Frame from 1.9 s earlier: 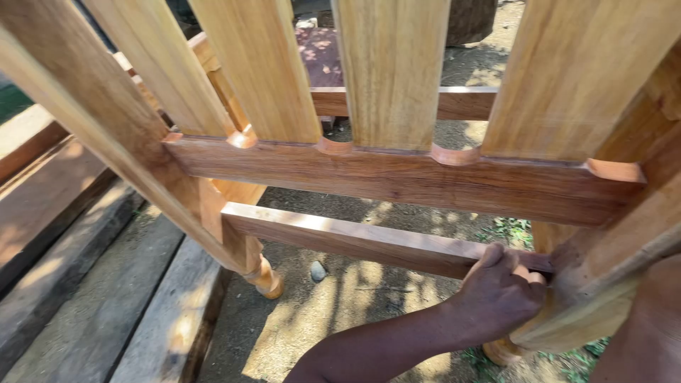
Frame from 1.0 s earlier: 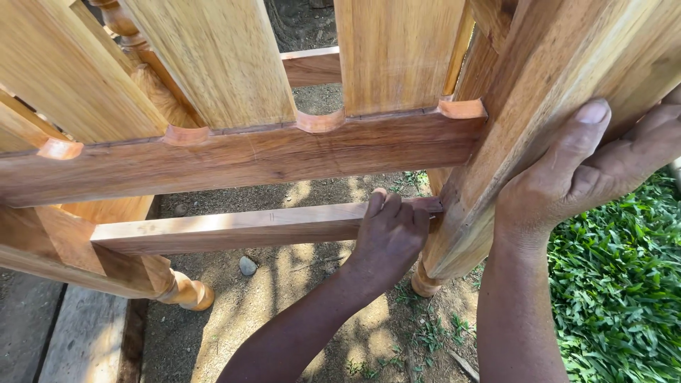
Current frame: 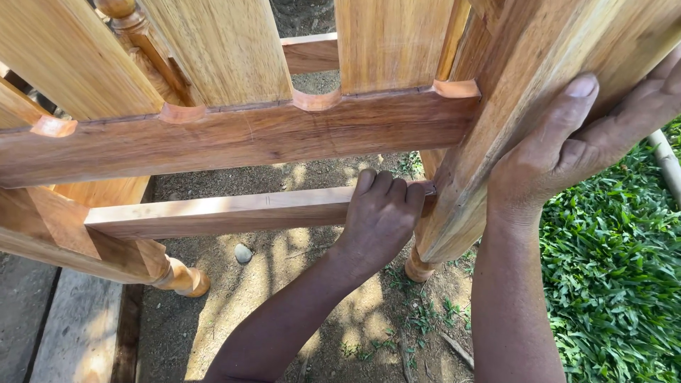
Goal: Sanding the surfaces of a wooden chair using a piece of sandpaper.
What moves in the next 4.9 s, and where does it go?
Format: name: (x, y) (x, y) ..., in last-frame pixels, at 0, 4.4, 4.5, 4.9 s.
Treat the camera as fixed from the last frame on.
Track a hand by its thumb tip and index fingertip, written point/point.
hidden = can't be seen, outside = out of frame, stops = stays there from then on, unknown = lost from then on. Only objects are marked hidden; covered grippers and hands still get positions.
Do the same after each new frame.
left hand: (410, 203)/(407, 198) (408, 215)/(406, 205) (419, 214)/(417, 207) (416, 219)/(422, 205)

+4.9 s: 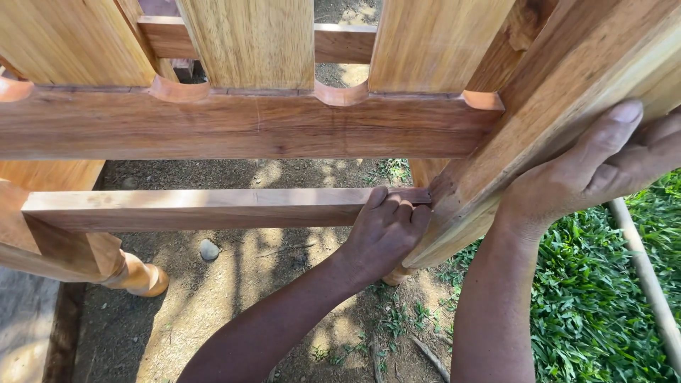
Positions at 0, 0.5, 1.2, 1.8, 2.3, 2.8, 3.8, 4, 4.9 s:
dark gray folded sandpaper: hidden (363, 157) (330, 149) (243, 127) (84, 139) (210, 127) (322, 125) (257, 109) (408, 116)
left hand: (409, 225)/(417, 212) (347, 161)/(328, 164) (307, 131)/(283, 132) (224, 120)/(190, 113) (76, 132)/(31, 120) (269, 172)/(216, 134) (362, 194)/(350, 138) (331, 179)/(295, 123) (431, 199)/(445, 135)
right hand: (627, 119)/(674, 91) (636, 113)/outside (641, 106)/outside (630, 120)/outside (609, 141)/(577, 121) (562, 149)/(546, 133) (653, 114)/outside (664, 108)/outside (670, 115)/outside

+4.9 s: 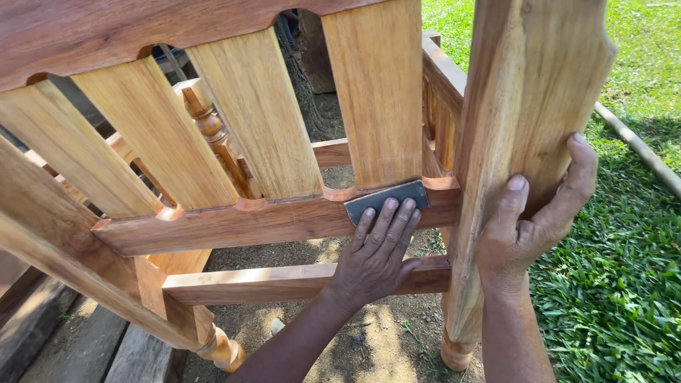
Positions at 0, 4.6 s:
dark gray folded sandpaper: (386, 202) (187, 243)
left hand: (421, 260)/(412, 211) (246, 262)/(195, 245)

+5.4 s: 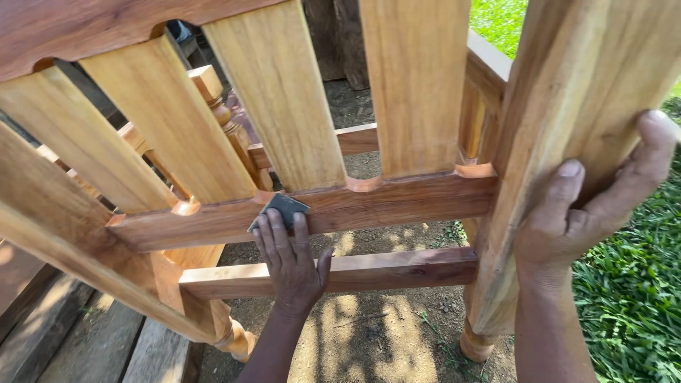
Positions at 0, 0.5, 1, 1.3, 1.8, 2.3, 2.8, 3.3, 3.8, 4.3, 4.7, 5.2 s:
dark gray folded sandpaper: (280, 212) (390, 209) (448, 215) (398, 217) (406, 193) (410, 155) (401, 94) (409, 22) (411, 160) (404, 5) (406, 153) (404, 150)
left hand: (326, 244)/(290, 215) (418, 261)/(416, 219) (455, 262)/(465, 224) (414, 260)/(424, 228) (427, 248)/(435, 205) (434, 222)/(441, 168) (440, 181)/(430, 107) (453, 137)/(449, 47) (441, 239)/(442, 172) (451, 118)/(444, 31) (434, 227)/(433, 163) (431, 224)/(426, 160)
right hand: (575, 171)/(637, 138) (597, 165)/(676, 124) (612, 163)/(663, 125) (614, 162)/(670, 124) (614, 169)/(670, 129) (610, 162)/(669, 127) (604, 164)/(664, 128) (611, 167)/(670, 128) (612, 172)/(670, 132) (608, 174)/(652, 135) (595, 185)/(583, 168) (595, 182)/(580, 166)

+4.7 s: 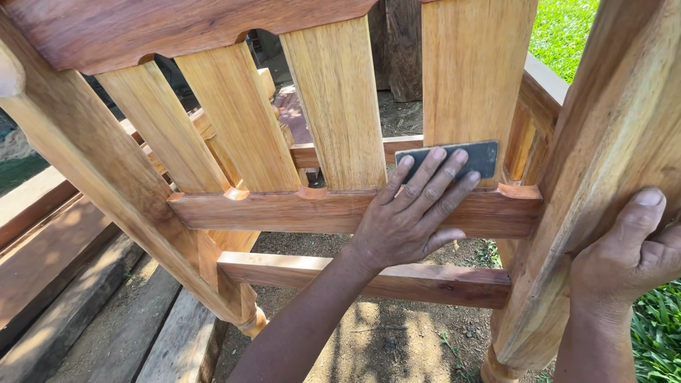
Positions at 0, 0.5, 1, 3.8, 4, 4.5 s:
dark gray folded sandpaper: (447, 163) (445, 161) (439, 28) (333, 182) (333, 174) (332, 186)
left hand: (467, 237)/(473, 175) (464, 235)/(466, 171) (468, 119)/(467, 43) (376, 238)/(340, 194) (377, 242)/(342, 191) (362, 240)/(337, 200)
right hand: (646, 213)/(634, 196) (646, 211)/(632, 193) (643, 220)/(603, 227) outside/(672, 195) (648, 222)/(613, 201) (365, 258)/(368, 215)

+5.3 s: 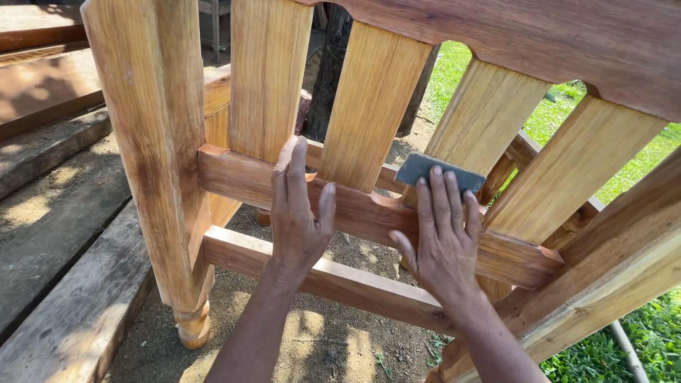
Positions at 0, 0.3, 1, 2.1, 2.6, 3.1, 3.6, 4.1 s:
dark gray folded sandpaper: (441, 177) (477, 97) (478, 135) (426, 188) (451, 207) (440, 202) (446, 202) (446, 196)
left hand: (328, 186)/(298, 143) (342, 187)/(297, 141) (350, 187)/(307, 139) (346, 187)/(305, 143) (352, 189)/(312, 144) (351, 186)/(308, 142) (351, 189)/(310, 143) (340, 181)/(303, 144)
right hand: (393, 233)/(425, 183) (414, 154)/(465, 97) (416, 180)/(463, 134) (378, 235)/(409, 191) (409, 256)/(435, 217) (421, 234)/(440, 205) (433, 205)/(512, 166) (435, 197)/(515, 143)

